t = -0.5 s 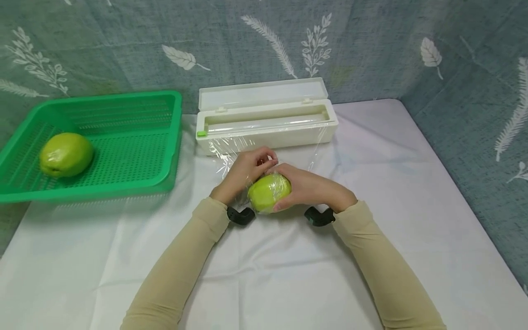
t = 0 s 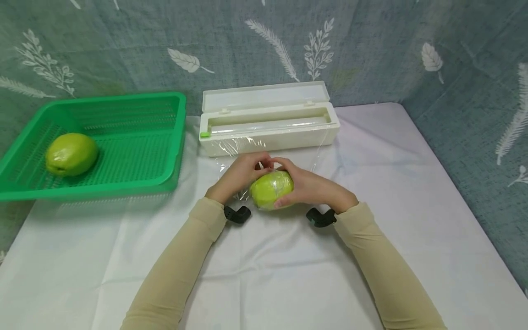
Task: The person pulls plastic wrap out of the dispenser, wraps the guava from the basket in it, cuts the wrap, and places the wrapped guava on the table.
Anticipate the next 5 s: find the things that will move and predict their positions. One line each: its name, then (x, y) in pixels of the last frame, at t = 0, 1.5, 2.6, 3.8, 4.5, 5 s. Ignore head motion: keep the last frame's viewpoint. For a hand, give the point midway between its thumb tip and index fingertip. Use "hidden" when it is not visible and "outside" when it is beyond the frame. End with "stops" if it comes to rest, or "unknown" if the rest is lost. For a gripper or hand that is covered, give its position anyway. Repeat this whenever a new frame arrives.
left hand: (263, 170) (243, 184) (245, 170) (252, 170) stops

